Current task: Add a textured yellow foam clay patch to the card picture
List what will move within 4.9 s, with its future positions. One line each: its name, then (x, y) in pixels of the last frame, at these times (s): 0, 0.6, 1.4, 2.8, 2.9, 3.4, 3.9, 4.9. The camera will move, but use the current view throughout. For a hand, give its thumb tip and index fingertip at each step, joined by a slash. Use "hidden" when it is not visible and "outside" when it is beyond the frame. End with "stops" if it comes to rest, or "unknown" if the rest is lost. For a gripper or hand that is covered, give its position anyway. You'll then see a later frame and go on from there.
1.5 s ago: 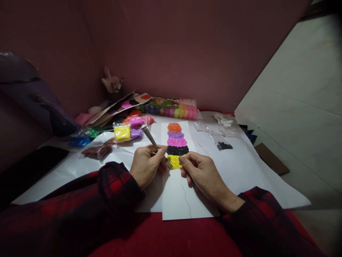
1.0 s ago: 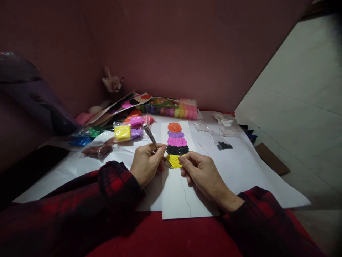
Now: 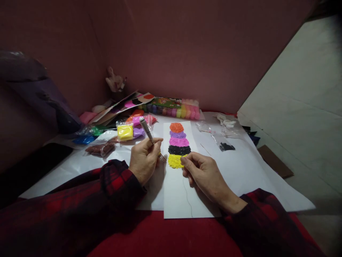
metal tweezers with striped grip: (152, 139) (160, 144) (157, 143) (154, 141) (154, 141) (154, 142) (182, 158) (198, 156)
left hand: (162, 142)/(165, 140) (173, 148)/(173, 150) (168, 146)/(170, 148) (165, 145)/(167, 146) (165, 143)/(167, 145) (165, 143)/(166, 145) (183, 165)/(189, 152) (184, 202)/(181, 205)
right hand: (182, 157)/(185, 170) (181, 157)/(185, 169) (181, 157)/(186, 169) (182, 157)/(185, 169) (181, 157)/(185, 169) (181, 157)/(185, 169) (182, 168)/(177, 173) (178, 163)/(180, 167)

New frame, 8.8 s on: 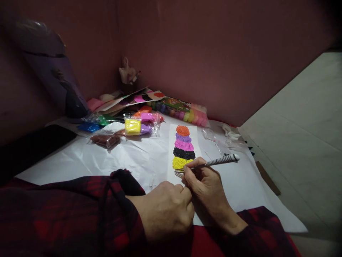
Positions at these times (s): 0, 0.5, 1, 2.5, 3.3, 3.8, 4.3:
metal tweezers with striped grip: (207, 164) (208, 164) (207, 164) (205, 157) (200, 150) stops
left hand: (188, 208)/(184, 211) (186, 208)/(184, 211) (187, 208)/(184, 211) (185, 206)/(183, 212) (175, 167)/(177, 172) (173, 167)/(174, 170) (174, 165)/(176, 171)
right hand: (185, 167)/(187, 172) (187, 167)/(190, 172) (187, 167)/(190, 174) (211, 153)/(210, 156) (190, 172)/(194, 182) stops

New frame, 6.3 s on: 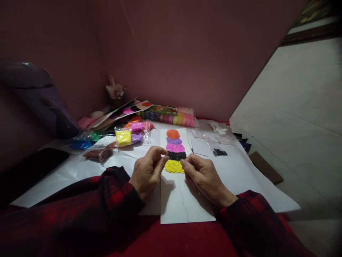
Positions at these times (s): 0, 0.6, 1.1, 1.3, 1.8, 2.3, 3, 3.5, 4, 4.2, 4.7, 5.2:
small bag of white clay: (107, 141) (107, 141) (107, 141) (107, 141) (107, 141) (107, 141) (107, 141) (107, 141) (107, 141) (109, 142) (109, 124) (172, 151)
left hand: (166, 158)/(168, 157) (170, 164)/(172, 161) (170, 159)/(167, 172) (167, 162)/(168, 164) (166, 159)/(166, 160) (164, 157)/(163, 155) (156, 140)/(155, 138) (143, 134)/(144, 132) (92, 140)/(94, 137) (97, 153)/(100, 146) (96, 125)/(94, 128) (170, 155)/(155, 157)
right hand: (182, 161)/(189, 172) (186, 158)/(189, 164) (180, 166)/(184, 171) (184, 161)/(188, 168) (184, 161)/(187, 167) (184, 160)/(188, 167) (183, 162)/(188, 168) (184, 162)/(188, 168) (184, 165)/(187, 169) (184, 166)/(187, 170) (184, 166)/(187, 170) (181, 169)/(182, 155)

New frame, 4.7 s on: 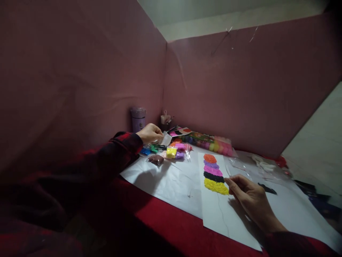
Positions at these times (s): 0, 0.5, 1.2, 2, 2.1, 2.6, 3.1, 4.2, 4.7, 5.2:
small bag of white clay: (166, 139) (214, 167) (214, 182) (213, 183) (213, 183) (214, 190) (210, 193) (209, 196) (215, 195) (209, 187)
left hand: (166, 138)/(164, 140) (218, 163)/(205, 164) (225, 187)/(213, 186) (217, 186)/(216, 196) (215, 186)/(214, 195) (211, 186)/(209, 191) (213, 187)/(210, 195) (208, 193)/(203, 200) (211, 180)/(211, 188) (216, 174)/(209, 184)
right hand: (225, 180)/(228, 186) (223, 180)/(224, 170) (211, 191)/(212, 192) (218, 191)/(208, 185) (219, 189)/(209, 186) (219, 188)/(216, 198) (219, 193)/(212, 193) (218, 204)/(211, 194) (220, 191)/(214, 183) (222, 187)/(219, 180)

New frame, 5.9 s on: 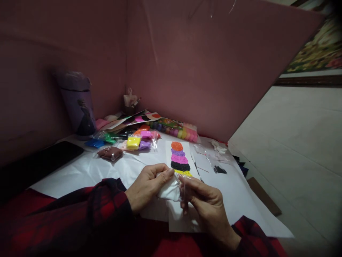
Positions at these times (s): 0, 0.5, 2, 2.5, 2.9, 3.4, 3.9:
small bag of white clay: (172, 188) (171, 194) (175, 185) (179, 198) (177, 183) (180, 183) (167, 184)
left hand: (180, 169)/(170, 183) (181, 171)/(169, 185) (182, 206)/(184, 209) (180, 198)/(176, 202) (171, 173)/(177, 167) (183, 185)/(178, 169) (177, 177)/(166, 177)
right hand: (181, 190)/(179, 179) (179, 194)/(176, 189) (178, 202)/(169, 187) (184, 198)/(188, 202) (189, 195)/(190, 195) (191, 188)/(189, 187) (179, 193)/(175, 185)

